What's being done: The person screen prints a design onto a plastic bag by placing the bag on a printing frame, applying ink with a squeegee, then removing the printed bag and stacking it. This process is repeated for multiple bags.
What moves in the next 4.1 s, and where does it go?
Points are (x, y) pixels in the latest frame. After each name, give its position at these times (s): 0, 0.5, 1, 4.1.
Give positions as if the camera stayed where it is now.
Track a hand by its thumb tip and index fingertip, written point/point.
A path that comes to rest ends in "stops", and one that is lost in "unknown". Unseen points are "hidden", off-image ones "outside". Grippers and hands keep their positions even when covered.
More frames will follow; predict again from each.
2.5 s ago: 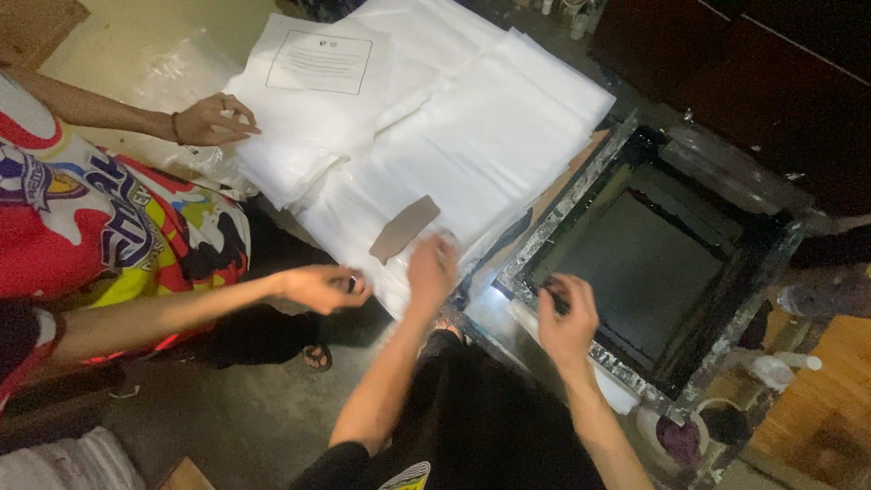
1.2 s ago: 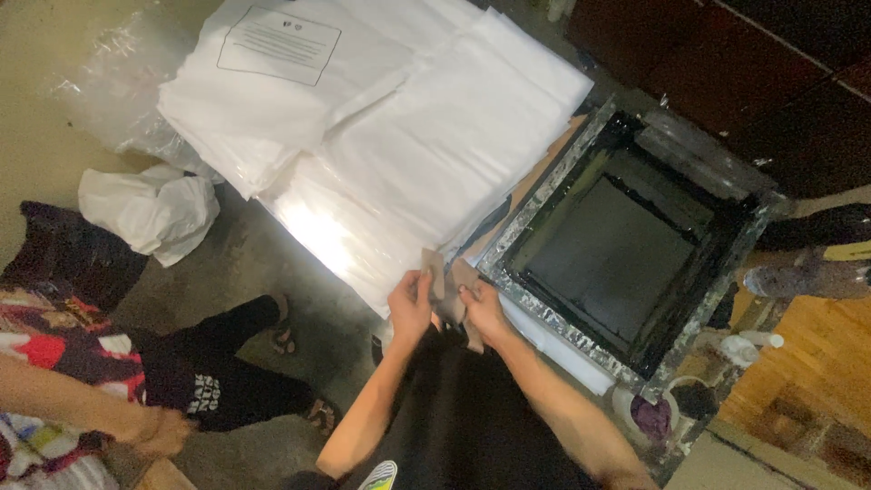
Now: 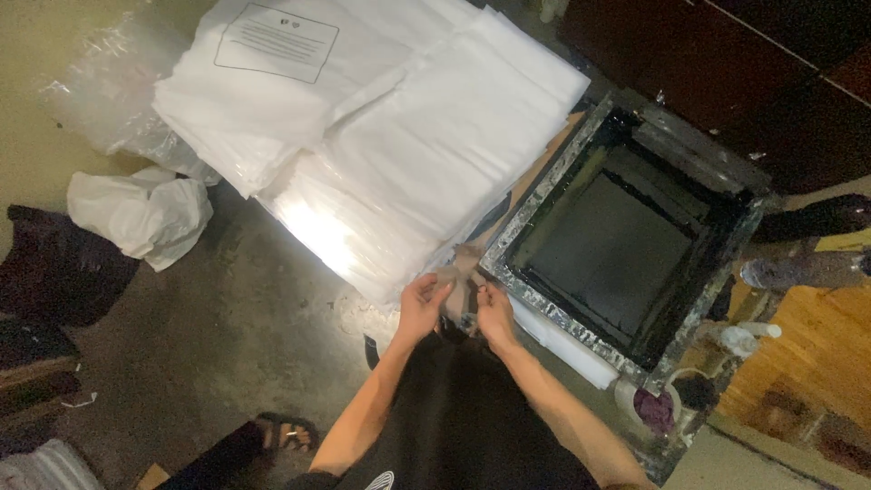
piece of brown tape: (460, 283) (460, 280) (457, 279) (476, 266)
left hand: (452, 284)/(444, 281) (464, 289)/(448, 263) (451, 297)/(437, 288) unknown
right hand: (482, 288)/(488, 283) (459, 288)/(461, 278) (463, 272)/(470, 265) unknown

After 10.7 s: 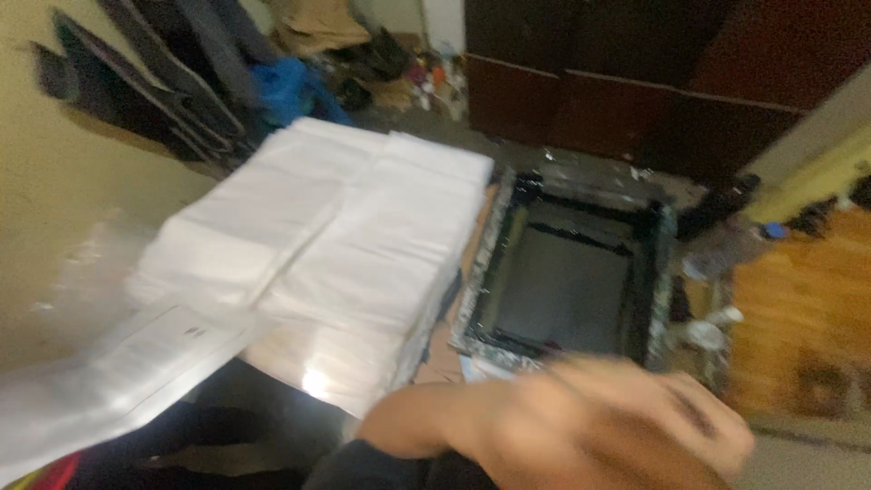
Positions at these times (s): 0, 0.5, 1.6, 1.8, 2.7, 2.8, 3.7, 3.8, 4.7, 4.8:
screen printing frame: (565, 279) (565, 279) (565, 279) (565, 279) (598, 239) (596, 239) (627, 216) (625, 215) (563, 277) (562, 273)
white plastic bag: hidden (536, 369) (512, 415) (521, 412) (547, 330) stops
tape roll with purple rag inside: hidden (679, 440) (679, 440) (679, 440) (661, 435) (678, 440) (677, 433) stops
left hand: (633, 409)/(585, 380) (458, 398)/(460, 399) outside (455, 421)/(457, 416) (481, 250)/(482, 266) (479, 255)/(479, 271) (461, 398)/(454, 365) (458, 392)/(450, 360) (465, 326)/(458, 340) (461, 324)/(461, 335)
right hand: (644, 399)/(638, 389) (570, 402)/(567, 378) (557, 436)/(553, 404) (566, 444)/(567, 413) (643, 452)/(663, 441) (654, 460)/(675, 451) (730, 220)/(737, 216) (720, 220)/(730, 219) (585, 252)/(600, 229) (589, 200)/(608, 160)

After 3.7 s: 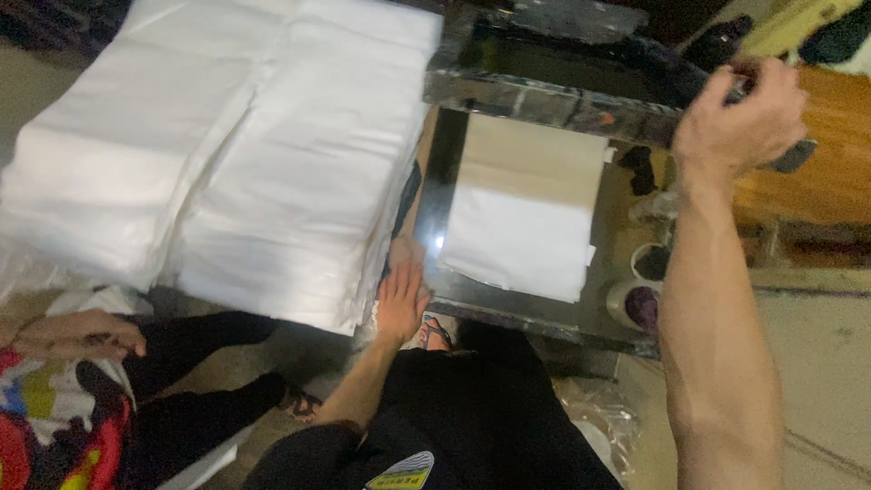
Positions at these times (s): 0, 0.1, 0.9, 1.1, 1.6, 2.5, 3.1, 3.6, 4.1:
screen printing frame: (599, 79) (597, 77) (527, 160) (525, 156) (526, 155) (528, 155) (530, 162) (597, 102) (622, 42)
dark squeegee: (578, 16) (578, 16) (578, 16) (562, 14) (564, 25) (517, 222) (535, 163) (699, 34) outside
white plastic bag: (524, 207) (524, 207) (524, 207) (524, 207) (524, 207) (524, 207) (524, 207) (524, 207) (546, 172)
left hand: (430, 296)/(420, 265) (426, 290)/(415, 260) (427, 224)/(420, 239) (423, 223)/(424, 233) (426, 229)/(422, 234) (429, 231)/(418, 244) (427, 224)/(422, 236) (463, 181)/(464, 181) (467, 242)/(456, 241)
right hand: (730, 69)/(738, 64) (718, 70)/(729, 69) (552, 127)/(568, 98) (553, 63)/(577, 7) (553, 79)/(562, 40) (520, 252)/(525, 223) (531, 191)/(536, 158) (658, 71)/(694, 39) outside

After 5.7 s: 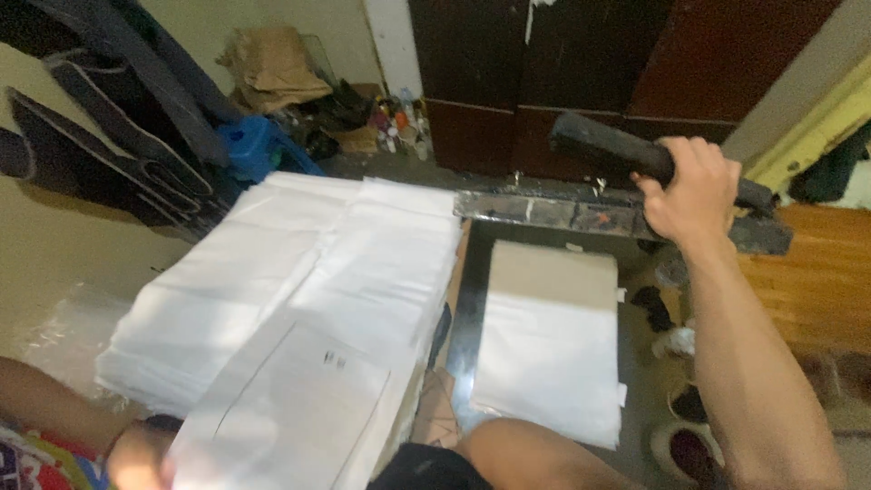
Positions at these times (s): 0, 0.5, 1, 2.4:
screen printing frame: (619, 215) (624, 219) (620, 236) (541, 303)
dark squeegee: (656, 161) (658, 162) (662, 182) (564, 290)
right hand: (638, 176)/(658, 149) (643, 181)/(660, 149) (645, 197)/(669, 165) (562, 299)/(562, 282)

